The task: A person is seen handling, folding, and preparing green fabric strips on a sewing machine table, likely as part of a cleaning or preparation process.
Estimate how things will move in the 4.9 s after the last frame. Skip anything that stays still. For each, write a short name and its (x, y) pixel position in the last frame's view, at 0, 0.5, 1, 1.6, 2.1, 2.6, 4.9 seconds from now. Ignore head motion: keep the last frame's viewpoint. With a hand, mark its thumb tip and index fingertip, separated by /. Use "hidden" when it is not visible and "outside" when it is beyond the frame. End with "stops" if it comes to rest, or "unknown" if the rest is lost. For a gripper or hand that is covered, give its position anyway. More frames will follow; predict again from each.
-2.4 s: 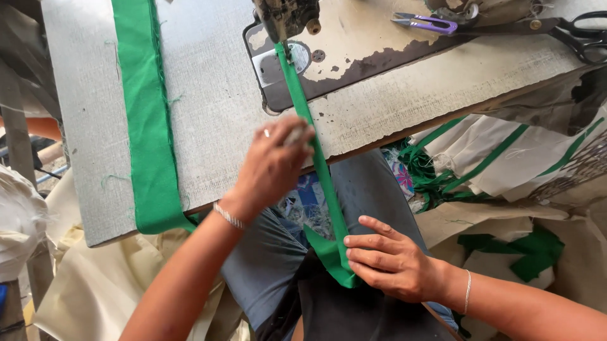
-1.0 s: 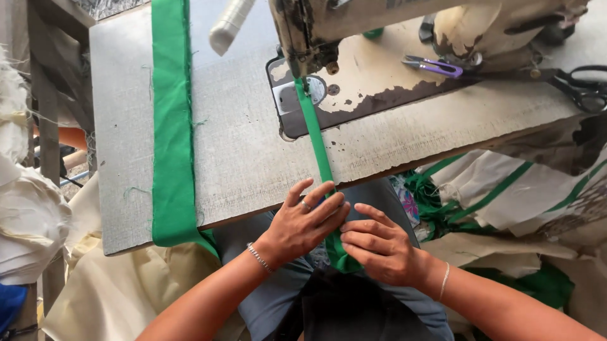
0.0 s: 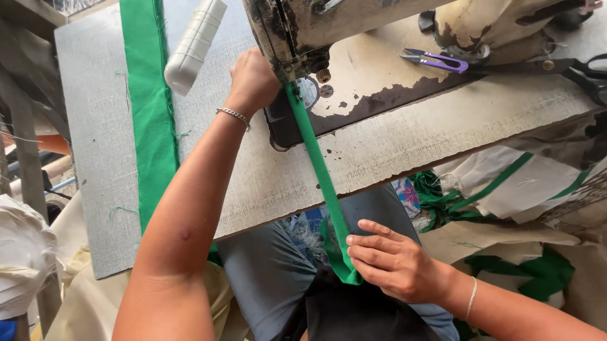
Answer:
folded green fabric strip: (321, 170) (318, 159) (324, 174) (313, 147) (329, 186) (335, 216) (319, 205)
left hand: (259, 79)/(267, 77) (265, 30)/(270, 29) unknown
right hand: (364, 271)/(352, 264) (344, 220)/(337, 218) (308, 151)/(313, 159) (362, 222)/(365, 210) (349, 261)/(344, 242) (374, 273)/(358, 278) (362, 289)/(362, 293)

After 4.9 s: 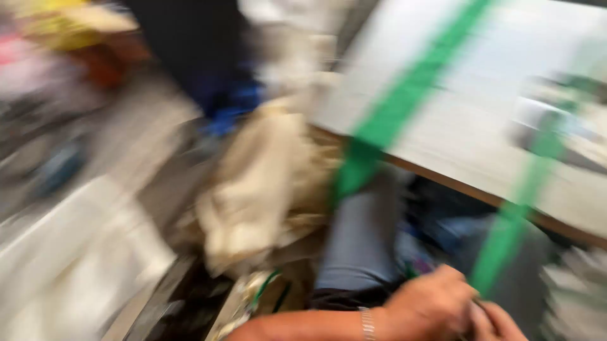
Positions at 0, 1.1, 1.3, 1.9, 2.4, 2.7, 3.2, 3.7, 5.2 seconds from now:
folded green fabric strip: (517, 208) (514, 233) (510, 234) (510, 224) (557, 202) (581, 205) (567, 225) (549, 227) (552, 216)
left hand: (467, 310)/(461, 309) (469, 293)/(474, 290) (465, 293)/(469, 289) (468, 295)/(467, 286) (489, 304)/(460, 307) (525, 266)/(534, 278) (542, 235)/(561, 232) (521, 229)/(561, 229) (533, 264)/(522, 270)
right hand: (471, 305)/(465, 309) (478, 302)/(475, 324) (475, 302)/(469, 322) (469, 320)/(452, 308) (501, 305)/(491, 294) (527, 317)/(514, 312) (565, 339)/(537, 332) (548, 335)/(530, 340) (530, 336)/(522, 334)

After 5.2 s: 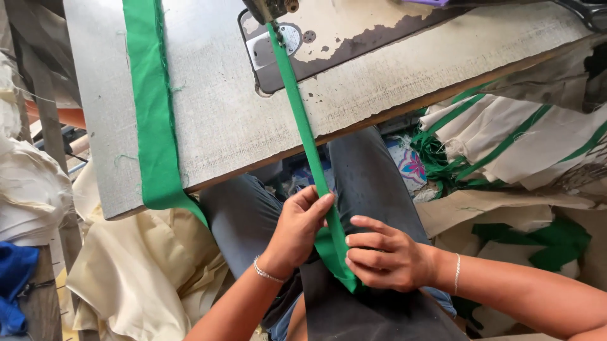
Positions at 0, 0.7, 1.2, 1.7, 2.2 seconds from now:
folded green fabric strip: (311, 152) (313, 156) (319, 163) (313, 150) (314, 162)
left hand: (332, 195)/(331, 205) (291, 68)/(288, 57) (317, 153)/(315, 127) (330, 245)/(343, 236) (336, 187)/(345, 195)
right hand: (355, 267)/(353, 267) (351, 273)/(347, 270) (351, 271)/(357, 270) (351, 252)/(348, 249) (348, 271)/(345, 265)

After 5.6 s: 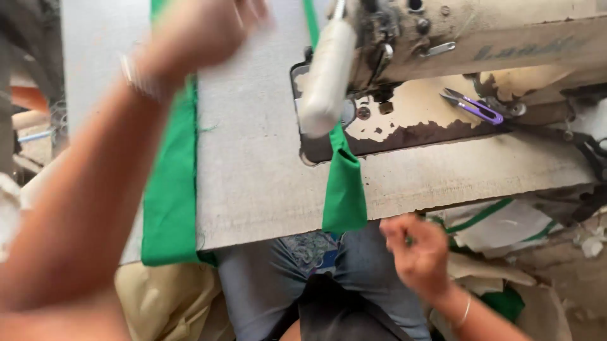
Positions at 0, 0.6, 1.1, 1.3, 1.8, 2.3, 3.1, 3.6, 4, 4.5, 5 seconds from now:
folded green fabric strip: (343, 170) (345, 232) (352, 255) (352, 242) (354, 245) (355, 234) (346, 230) (358, 199) (384, 274) (362, 255) (365, 274)
left hand: (256, 11)/(263, 21) (349, 309)/(325, 284) outside (353, 340)/outside outside outside/(363, 322) (339, 320)/(330, 320) (371, 327)/(368, 328) (383, 335)/(380, 316) outside outside
right hand: (390, 224)/(384, 234) (357, 311)/(355, 285) (387, 312)/(355, 299) (368, 306)/(345, 317) (362, 280)/(347, 271) (498, 293)/(515, 282) outside/(349, 340) (376, 284)/(376, 279) unknown

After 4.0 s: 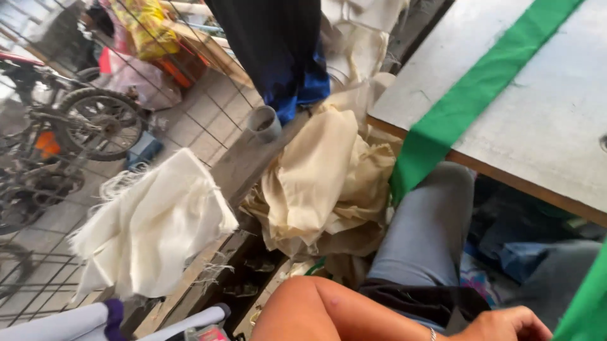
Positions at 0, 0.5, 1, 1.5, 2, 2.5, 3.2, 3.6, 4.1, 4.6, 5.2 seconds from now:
folded green fabric strip: (583, 303) (587, 249) (589, 257) (588, 267) (590, 273) (595, 278) outside outside outside outside outside
left hand: outside/(544, 337) outside outside outside outside outside (586, 320)/outside (562, 318)/(586, 316) outside outside (560, 269)/(555, 270)

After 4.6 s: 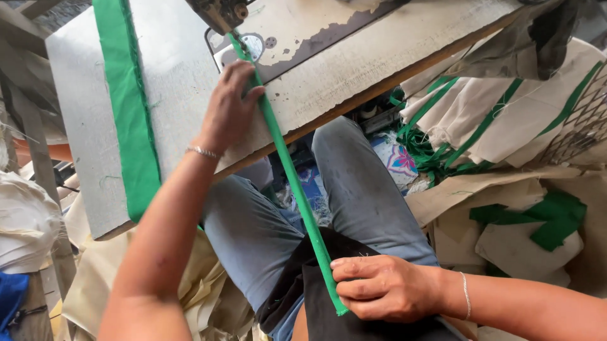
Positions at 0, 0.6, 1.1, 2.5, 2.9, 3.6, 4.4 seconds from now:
folded green fabric strip: (287, 166) (289, 160) (285, 165) (287, 165) (286, 157) (289, 163) (274, 133)
left hand: (261, 89)/(255, 68) (288, 204)/(286, 210) (293, 173)/(308, 178) (304, 220)/(292, 213) (264, 89)/(258, 63) (268, 108)/(264, 86) (308, 231)/(317, 199)
right hand: (347, 307)/(354, 304) (347, 295)/(357, 292) (346, 297)/(352, 298) (345, 294)/(349, 296) (349, 301)/(345, 300) (354, 299)/(349, 296) (336, 245)/(329, 245)

